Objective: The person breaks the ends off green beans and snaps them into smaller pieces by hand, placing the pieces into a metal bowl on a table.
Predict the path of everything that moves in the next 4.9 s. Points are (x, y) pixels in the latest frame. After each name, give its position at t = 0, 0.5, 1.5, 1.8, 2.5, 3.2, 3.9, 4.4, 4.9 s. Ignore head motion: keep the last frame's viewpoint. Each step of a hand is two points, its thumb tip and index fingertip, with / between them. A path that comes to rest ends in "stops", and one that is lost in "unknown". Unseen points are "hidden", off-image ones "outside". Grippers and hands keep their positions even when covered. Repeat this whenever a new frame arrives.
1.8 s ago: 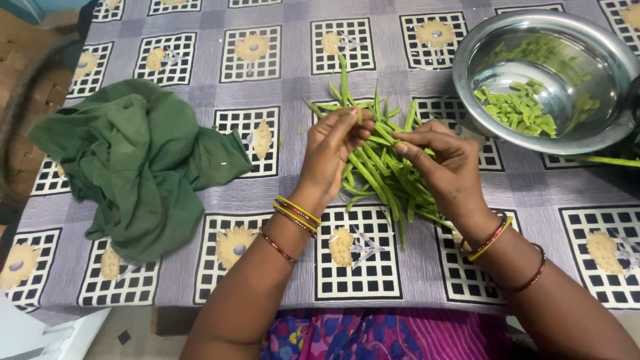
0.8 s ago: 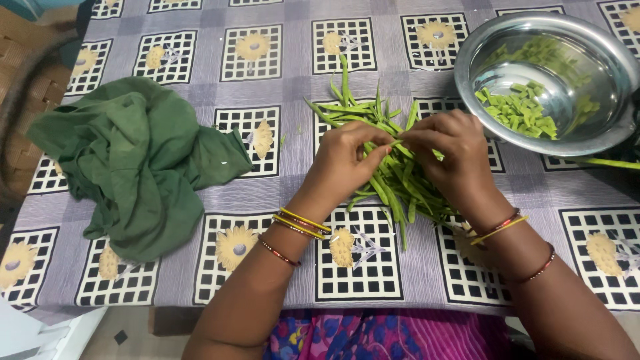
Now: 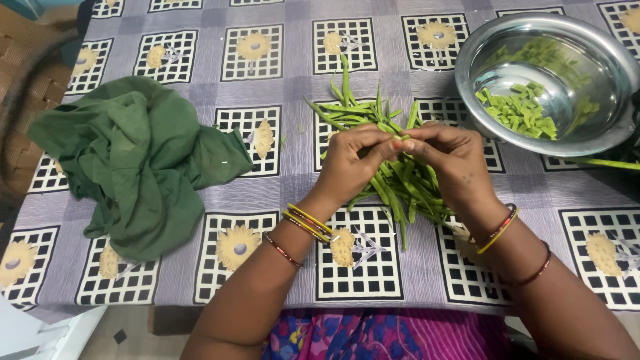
green bean: (403, 139) (397, 140) (401, 147) (396, 145) (406, 152) (394, 141) (393, 146) (432, 122) (395, 152)
left hand: (398, 145)/(400, 146) (378, 133)/(390, 138) (395, 154)/(393, 138) (390, 146)/(385, 141) (406, 155)/(398, 164) (371, 134)/(383, 131) (390, 149)/(392, 148) (400, 153)/(401, 152) (386, 154)/(383, 146)
right hand: (407, 148)/(403, 140) (409, 144)/(406, 136) (410, 148)/(404, 142) (405, 149)/(400, 138) (408, 156)/(404, 144) (403, 148)/(399, 138) (399, 151)/(395, 143) (438, 122)/(438, 113) (402, 160)/(393, 150)

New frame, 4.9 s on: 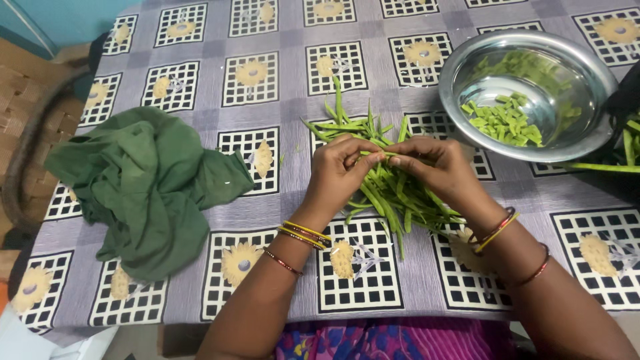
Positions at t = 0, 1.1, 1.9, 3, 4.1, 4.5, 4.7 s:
green bean: (388, 155) (392, 155) (391, 145) (406, 139) (399, 149) (386, 145) (392, 145)
left hand: (379, 157)/(377, 150) (395, 163)/(387, 172) (371, 140)/(384, 142) (389, 162)/(390, 149) (399, 152)/(403, 160) (353, 119)/(364, 125) (367, 139)/(381, 137)
right hand: (395, 161)/(387, 153) (402, 161)/(391, 150) (401, 152)/(396, 142) (417, 143)/(403, 133) (405, 155)/(399, 148) (397, 155)/(393, 146) (402, 150)/(396, 140)

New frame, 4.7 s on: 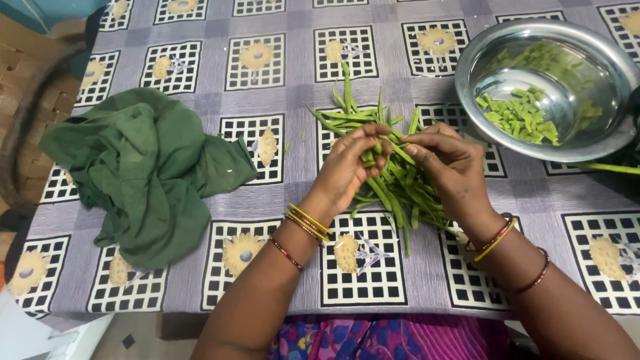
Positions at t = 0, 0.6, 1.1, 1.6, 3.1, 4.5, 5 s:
green bean: (399, 146) (393, 151) (407, 143) (392, 160) (395, 149) (393, 144) (399, 153)
left hand: (372, 139)/(388, 136) (388, 155)/(390, 152) (398, 166)/(398, 157) (395, 169)/(384, 165) (387, 150)/(394, 149) (390, 149)/(392, 152) (400, 158)/(395, 169)
right hand: (410, 151)/(404, 141) (400, 157)/(395, 148) (418, 145)/(401, 136) (403, 165)/(396, 155) (407, 156)/(401, 147) (411, 155)/(396, 141) (408, 158)/(400, 149)

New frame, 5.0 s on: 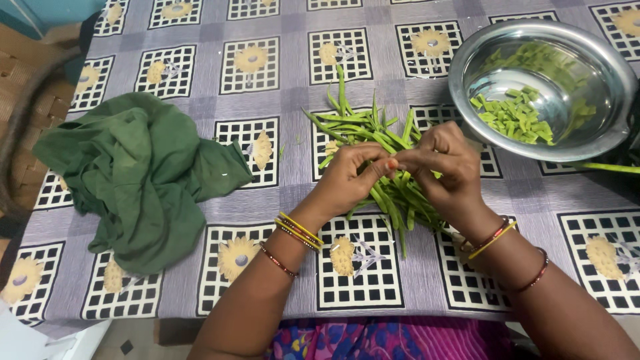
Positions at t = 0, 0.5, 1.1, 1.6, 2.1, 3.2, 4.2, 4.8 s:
green bean: (396, 159) (413, 160) hidden hidden hidden hidden hidden hidden
handful of snapped bean pieces: hidden hidden (321, 139) hidden hidden (512, 117) stops
green bean: hidden hidden hidden hidden hidden (395, 153) (394, 158) (437, 150)
left hand: (397, 164)/(392, 175) (410, 168)/(414, 174) (354, 146)/(354, 146) (399, 166)/(422, 170) (361, 142)/(388, 144) (381, 153)/(382, 141) (398, 167)/(395, 177) (421, 192)/(421, 194)
right hand: (405, 164)/(397, 156) (420, 146)/(417, 144) (429, 138)/(420, 132) (402, 154)/(379, 174) (576, 63)/(565, 71) (409, 157)/(401, 149) (407, 163)/(396, 156) (443, 122)/(438, 118)

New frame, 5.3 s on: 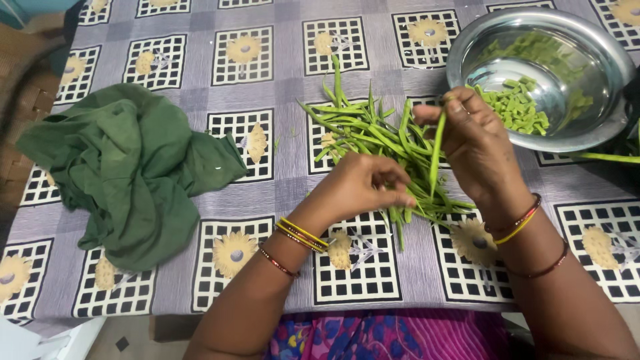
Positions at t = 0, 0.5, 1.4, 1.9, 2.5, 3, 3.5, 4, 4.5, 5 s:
green bean: (437, 150) (420, 179) (401, 165) (390, 148) (406, 153) (434, 118) (396, 148) (395, 154) (395, 141) (394, 145)
left hand: (410, 200)/(405, 187) (392, 153)/(403, 137) (395, 160)/(394, 164) (348, 117)/(360, 119) (385, 154)/(387, 153) (394, 159)/(394, 165) (386, 152)/(383, 146) (394, 162)/(384, 169) (386, 143)/(391, 146) (376, 143)/(386, 146)
right hand: (454, 99)/(450, 98) (405, 145)/(401, 138) (404, 157)/(396, 149) (399, 156)/(397, 146) (398, 155)/(395, 147) (438, 120)/(436, 109) (403, 153)/(398, 139) (402, 158)/(391, 149) (399, 150)/(394, 142) (401, 146)/(397, 138)

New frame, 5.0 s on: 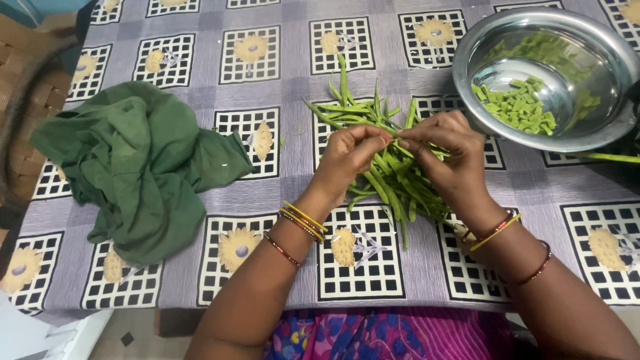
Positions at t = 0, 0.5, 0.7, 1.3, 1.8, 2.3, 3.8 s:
green bean: (397, 142) (455, 117) (486, 100) (401, 147) stops
left hand: (379, 140)/(390, 143) (388, 149)/(387, 153) (395, 154)/(396, 158) (398, 157)/(400, 136) (398, 158)/(385, 155) (400, 154)/(402, 158) (393, 155)/(395, 152)
right hand: (404, 143)/(400, 135) (448, 125)/(444, 120) (494, 89)/(492, 82) (411, 144)/(406, 146) (405, 154)/(397, 144) (404, 153)/(400, 145) (402, 155)/(395, 150)

